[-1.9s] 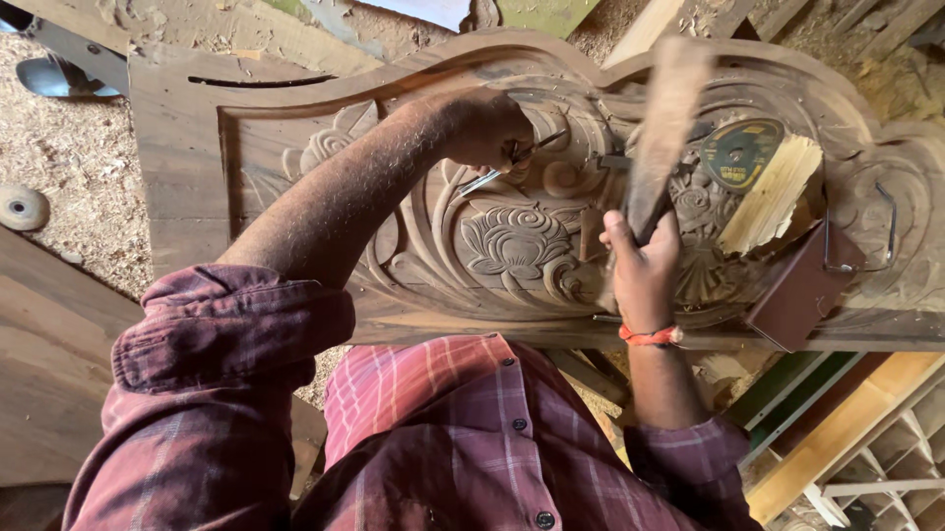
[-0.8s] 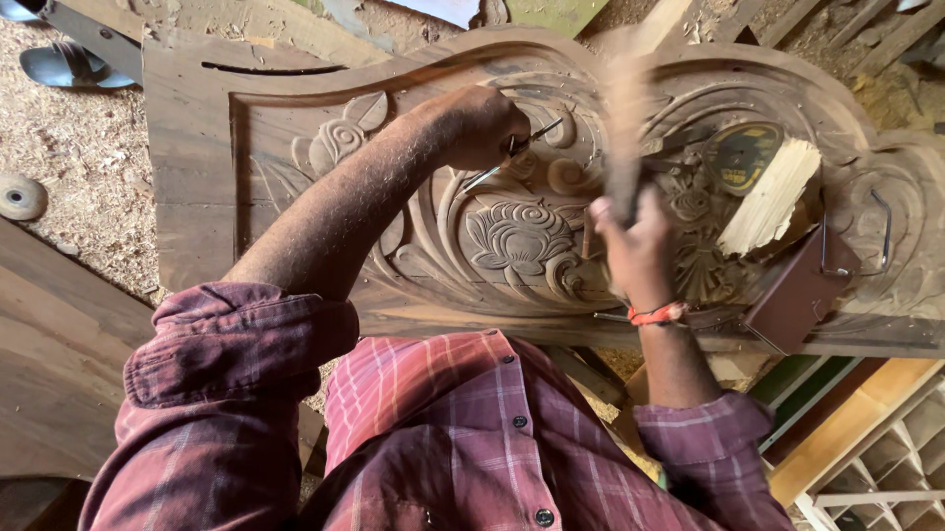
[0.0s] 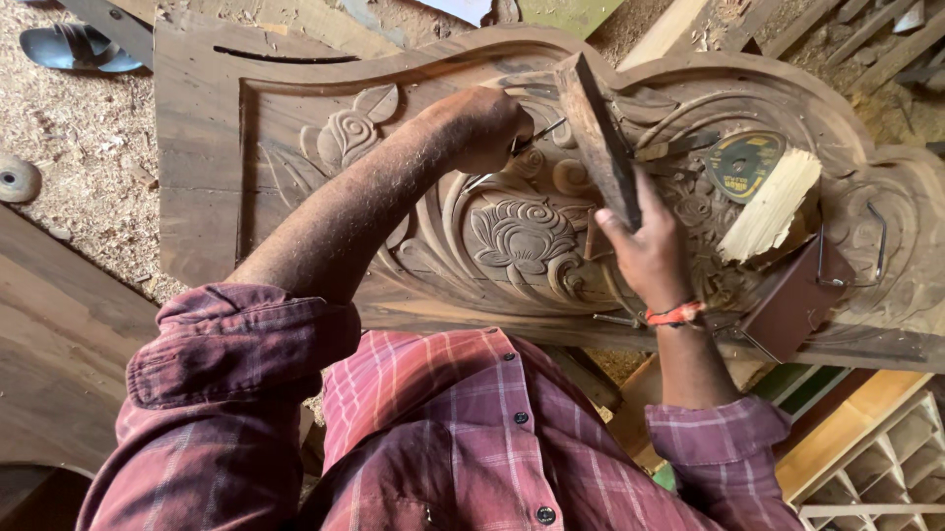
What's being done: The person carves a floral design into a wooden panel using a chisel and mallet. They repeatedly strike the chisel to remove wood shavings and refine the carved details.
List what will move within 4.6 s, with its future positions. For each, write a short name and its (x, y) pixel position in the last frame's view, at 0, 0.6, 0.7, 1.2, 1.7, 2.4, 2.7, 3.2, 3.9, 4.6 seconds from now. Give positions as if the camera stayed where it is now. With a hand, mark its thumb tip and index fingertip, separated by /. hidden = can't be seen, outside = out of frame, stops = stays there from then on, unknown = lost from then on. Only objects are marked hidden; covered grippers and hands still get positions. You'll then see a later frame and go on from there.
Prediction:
dark wooden mallet stick: (600, 142) (593, 128) (619, 118) (586, 114) (686, 99) (635, 97) (643, 94) (579, 105) (578, 104) (569, 95)
thin metal chisel: (523, 145) (526, 134) (521, 132) (512, 121) (515, 94) (515, 130) (519, 124) (518, 122) (511, 116) (505, 111)
left hand: (493, 141)/(516, 143) (488, 140)/(506, 140) (491, 146)/(507, 139) (483, 142)/(497, 134) (500, 113)/(497, 100) (504, 135)/(509, 127) (500, 137)/(505, 128) (493, 138)/(500, 131) (480, 126)/(492, 116) (472, 132)/(490, 110)
right hand: (601, 212)/(626, 166) (604, 203)/(633, 152) (606, 189)/(636, 138) (594, 186)/(616, 127) (625, 201)/(643, 176) (598, 171)/(652, 98) (604, 153)/(676, 89) (577, 174)/(626, 106) (584, 171)/(620, 94) (583, 167)/(619, 83)

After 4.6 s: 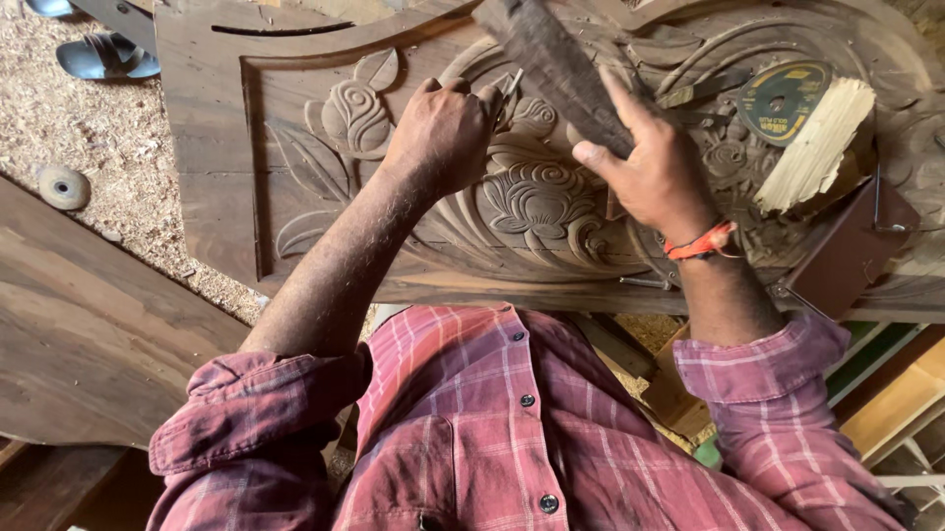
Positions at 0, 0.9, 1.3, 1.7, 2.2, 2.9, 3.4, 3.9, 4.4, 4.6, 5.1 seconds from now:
dark wooden mallet stick: (558, 74) (535, 70) (554, 68) (579, 60) (529, 69) (541, 60) (531, 66) (614, 72) (748, 176) (761, 174) (756, 206)
thin metal chisel: (503, 100) (486, 109) (485, 101) (482, 100) (481, 105) (480, 103) (476, 103) (316, 134) (176, 162) (188, 171) (186, 189)
left hand: (473, 122)/(489, 101) (472, 132)/(469, 106) (473, 137)/(466, 105) (473, 139)/(463, 106) (465, 133)/(463, 107) (473, 137)/(461, 114) (466, 138)/(458, 117) (425, 142)/(420, 119) (179, 173)/(199, 180) (204, 171)/(206, 187) (213, 183)/(197, 197)
right hand: (577, 145)/(607, 57) (571, 151)/(593, 60) (568, 135)/(594, 41) (574, 118)/(610, 26) (562, 148)/(575, 49) (564, 130)/(581, 32) (574, 139)/(581, 45) (620, 159)/(629, 87) (721, 207)/(725, 197) (731, 210)/(737, 195) (732, 250)/(742, 212)

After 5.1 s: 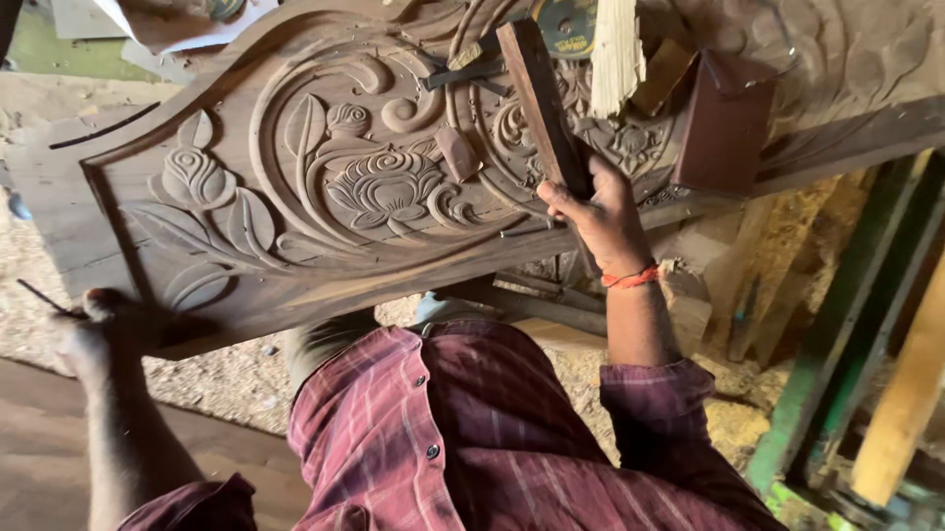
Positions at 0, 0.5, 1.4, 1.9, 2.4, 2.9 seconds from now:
dark wooden mallet stick: (549, 130) (543, 121) (466, 69) (469, 109) (345, 102) (305, 94)
thin metal chisel: (59, 308) (59, 316) (78, 351) (172, 256) (282, 144) (285, 141)
left hand: (84, 293)/(78, 311) (91, 301)/(86, 318) (91, 339)/(102, 347) (200, 225)/(208, 209) (290, 165)/(281, 159) (305, 173)/(276, 153)
right hand: (541, 181)/(547, 140) (541, 171)/(546, 135) (466, 131)/(474, 106) (465, 151)/(473, 132) (374, 171)/(372, 133) (339, 158)/(329, 96)

